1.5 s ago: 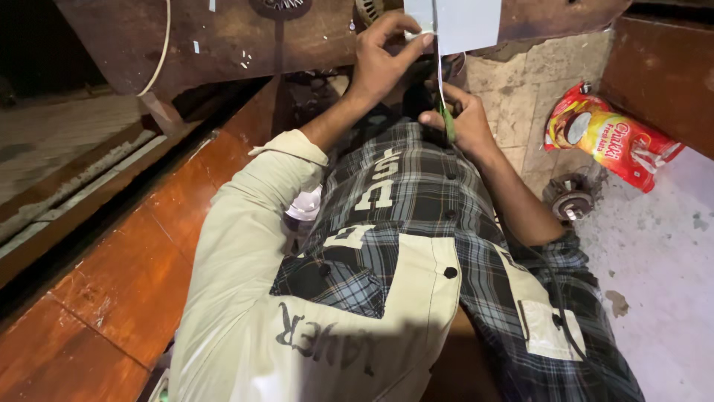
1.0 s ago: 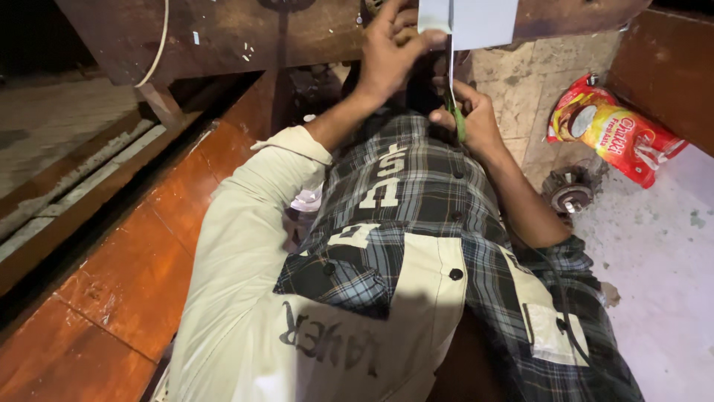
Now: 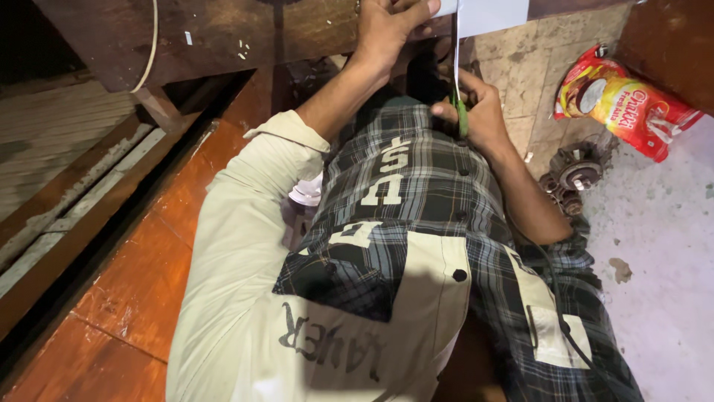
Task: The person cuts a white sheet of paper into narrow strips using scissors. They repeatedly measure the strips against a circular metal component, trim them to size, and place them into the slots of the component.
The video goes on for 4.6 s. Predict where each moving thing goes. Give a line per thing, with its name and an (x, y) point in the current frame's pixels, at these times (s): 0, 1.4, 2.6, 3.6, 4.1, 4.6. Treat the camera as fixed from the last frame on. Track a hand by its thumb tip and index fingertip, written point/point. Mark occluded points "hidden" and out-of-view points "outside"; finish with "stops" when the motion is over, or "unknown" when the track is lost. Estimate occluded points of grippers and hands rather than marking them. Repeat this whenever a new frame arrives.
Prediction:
white paper sheet: (486, 15) (478, 24) (482, 16) (474, 16) (485, 18) (469, 20)
left hand: (430, 3)/(425, 4) (428, 13)/(430, 13) outside (420, 1)/outside outside outside
right hand: (430, 108)/(442, 69) (438, 98)/(438, 66) (437, 108)/(442, 70) (434, 101)/(439, 66) (438, 104)/(439, 71) (447, 106)/(443, 79)

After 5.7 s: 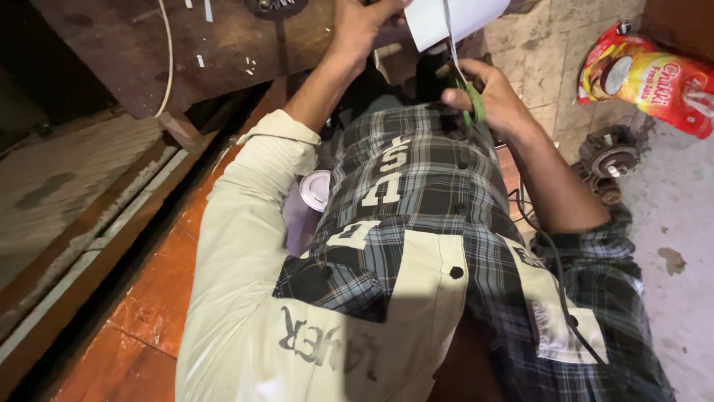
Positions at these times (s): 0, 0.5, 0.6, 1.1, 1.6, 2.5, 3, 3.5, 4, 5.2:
green-handled scissors: (464, 80) (461, 86) (461, 86) (457, 80) (471, 94) (462, 88) (466, 89) (471, 101) (465, 94) (465, 83)
white paper sheet: (464, 18) (461, 16) (461, 16) (471, 20) (489, 2) (476, 3) (480, 3) outside outside outside
white paper strip: hidden hidden hidden (425, 32) (440, 19) (430, 27) (432, 37) (448, 31) (438, 23) (431, 19)
left hand: outside/(400, 5) outside outside (410, 3)/(407, 9) outside outside outside outside outside/(424, 1) outside
right hand: (445, 98)/(443, 76) (439, 105)/(442, 80) (438, 106)/(441, 81) (432, 97)/(436, 71) (445, 112)/(451, 81) (435, 100)/(437, 69) (434, 91)/(435, 61) (445, 101)/(446, 76) (440, 99)/(439, 66) (436, 91)/(434, 61)

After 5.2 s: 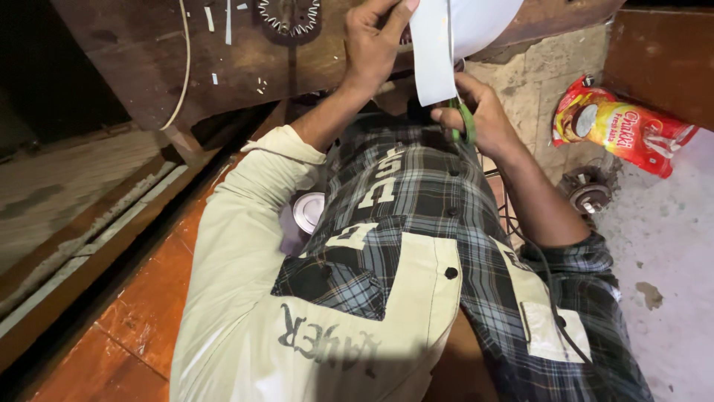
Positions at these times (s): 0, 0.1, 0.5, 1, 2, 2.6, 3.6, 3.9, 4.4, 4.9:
green-handled scissors: (462, 107) (462, 109) (460, 110) (463, 108) (465, 118) (466, 108) (474, 98) (474, 94) stops
white paper sheet: (484, 22) (487, 22) (475, 23) (484, 18) (488, 16) (493, 13) (489, 18) (495, 11) (497, 2) outside
white paper strip: (432, 50) (433, 50) (432, 50) (432, 52) (438, 51) (437, 49) (440, 65) stops
left hand: (412, 1)/outside (411, 0)/outside outside/(414, 6) (412, 5)/(419, 9) outside outside (416, 0)/outside (416, 2)/outside (418, 5)/outside (422, 12)/(429, 5)
right hand: (436, 113)/(434, 87) (434, 113)/(433, 88) (435, 112)/(433, 84) (432, 105)/(433, 66) (435, 114)/(435, 81) (439, 105)/(437, 66) (433, 85)/(435, 48) (432, 81)/(432, 42) (434, 79)/(434, 42) (433, 74)/(433, 38)

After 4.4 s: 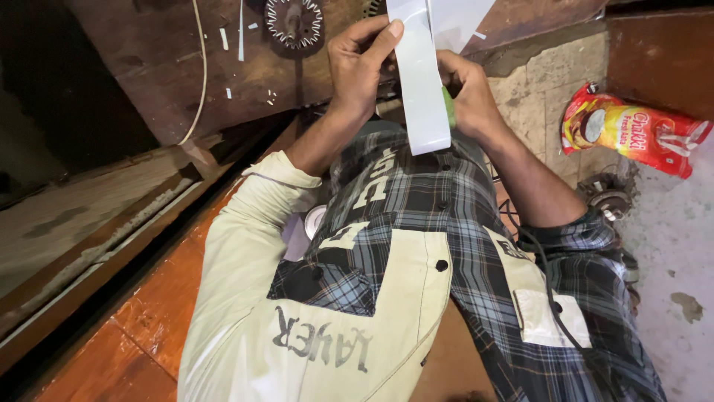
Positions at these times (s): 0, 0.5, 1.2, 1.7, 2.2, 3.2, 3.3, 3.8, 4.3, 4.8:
green-handled scissors: (447, 103) (443, 99) (433, 98) (447, 86) (456, 21) outside stops
white paper sheet: (460, 20) (462, 12) (462, 5) (437, 3) outside outside stops
white paper strip: (419, 76) (420, 78) (415, 84) (408, 41) (409, 61) (412, 97) (406, 51) (413, 81) (419, 105) (426, 54)
left hand: (395, 29)/(400, 23) (398, 35)/(405, 28) (404, 40)/(408, 35) outside unknown
right hand: (416, 93)/(415, 60) (414, 88)/(412, 56) (412, 95)/(415, 64) (425, 101)/(432, 76) (444, 59)/(466, 7) (450, 32)/(449, 29) (451, 82)/(455, 76) (417, 117)/(413, 110) (422, 114)/(410, 110) (434, 10)/(431, 3)

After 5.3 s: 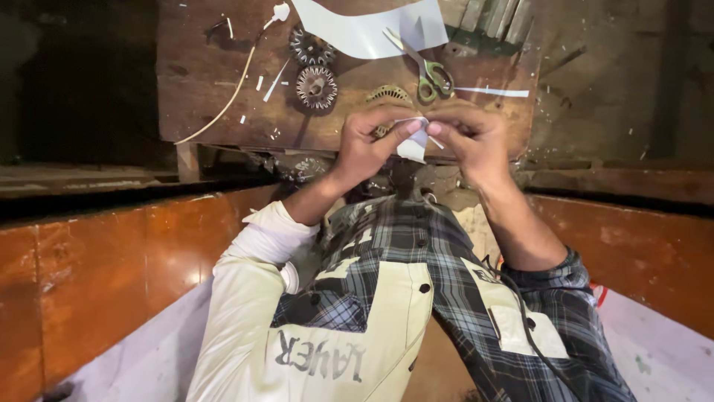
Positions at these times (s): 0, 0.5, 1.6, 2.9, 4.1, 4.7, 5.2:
white paper strip: (414, 141) (406, 156) (397, 139) (379, 111) (380, 107) (377, 105) (377, 102)
left hand: (415, 126)/(419, 116) (413, 137)/(414, 128) (392, 112)/(392, 108) (393, 113)/(395, 103) stops
right hand: (432, 126)/(430, 115) (433, 133)/(433, 125) (406, 127)/(408, 118) (397, 119)/(400, 112) stops

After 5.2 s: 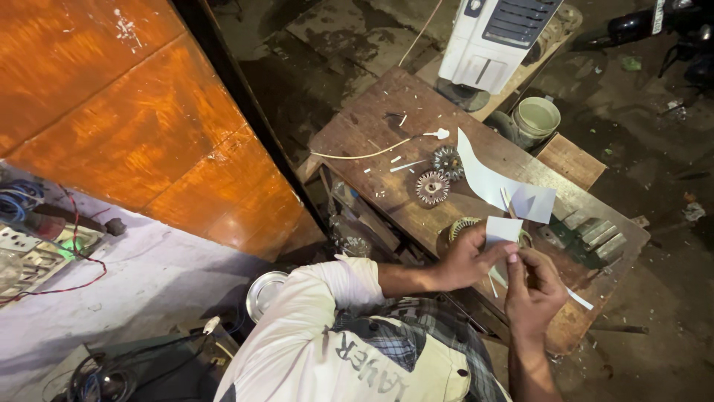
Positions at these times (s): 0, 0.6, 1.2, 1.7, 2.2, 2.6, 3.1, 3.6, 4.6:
white paper strip: (502, 237) (501, 236) (497, 239) (499, 236) (500, 236) (501, 231) (502, 231) (487, 209) (463, 189)
left hand: (509, 249)/(512, 243) (505, 246)/(511, 234) (505, 237)/(510, 228) (507, 241)/(511, 238) (510, 242)/(512, 235) (510, 242)/(511, 233) (509, 245)/(512, 241) (495, 241)/(498, 244) (482, 228)/(478, 230)
right hand: (512, 258)/(515, 253) (506, 254)/(505, 249) (507, 252)/(508, 246) (510, 252)/(511, 249) (514, 251)/(514, 249) (513, 251)/(514, 249) (516, 250)/(515, 249) (506, 252)/(506, 247) (490, 244)/(492, 239)

